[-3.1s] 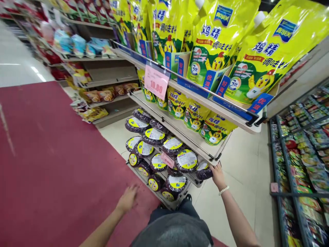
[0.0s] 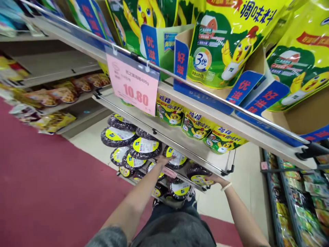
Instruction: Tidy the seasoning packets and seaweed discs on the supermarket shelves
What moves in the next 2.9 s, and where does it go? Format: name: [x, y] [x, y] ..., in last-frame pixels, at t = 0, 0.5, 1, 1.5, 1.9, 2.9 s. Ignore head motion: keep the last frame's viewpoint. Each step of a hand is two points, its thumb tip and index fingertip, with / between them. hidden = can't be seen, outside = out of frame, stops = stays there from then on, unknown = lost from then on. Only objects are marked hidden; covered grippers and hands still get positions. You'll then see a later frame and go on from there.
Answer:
dark seaweed disc with yellow label: hidden [157, 161] [165, 160] [173, 163] [174, 162] [174, 160]

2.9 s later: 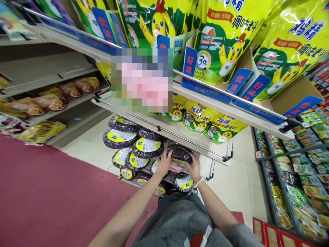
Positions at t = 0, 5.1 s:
dark seaweed disc with yellow label: [180, 153] [172, 157]
dark seaweed disc with yellow label: [148, 147] [145, 141]
right hand: [185, 162]/[189, 154] [150, 134]/[156, 133]

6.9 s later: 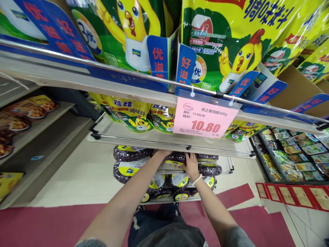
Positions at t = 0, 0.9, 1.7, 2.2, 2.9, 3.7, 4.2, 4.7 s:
dark seaweed disc with yellow label: [130, 171] [133, 169] [169, 168] [175, 164] [176, 164] [172, 166] stops
dark seaweed disc with yellow label: [131, 152] [131, 152] [131, 152] [131, 152] [131, 152] [137, 164] [138, 159] [128, 166]
right hand: [184, 165]/[185, 152] [178, 161]/[181, 151] unknown

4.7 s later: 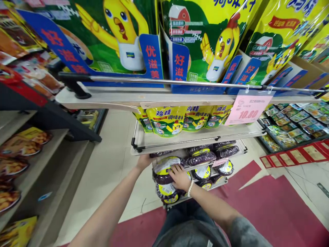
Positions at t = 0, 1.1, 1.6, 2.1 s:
dark seaweed disc with yellow label: [167, 169] [168, 156] [170, 157] [171, 158]
right hand: [173, 180]/[169, 169] [175, 159]/[175, 148] [177, 153]/[180, 148] [173, 176]/[170, 163]

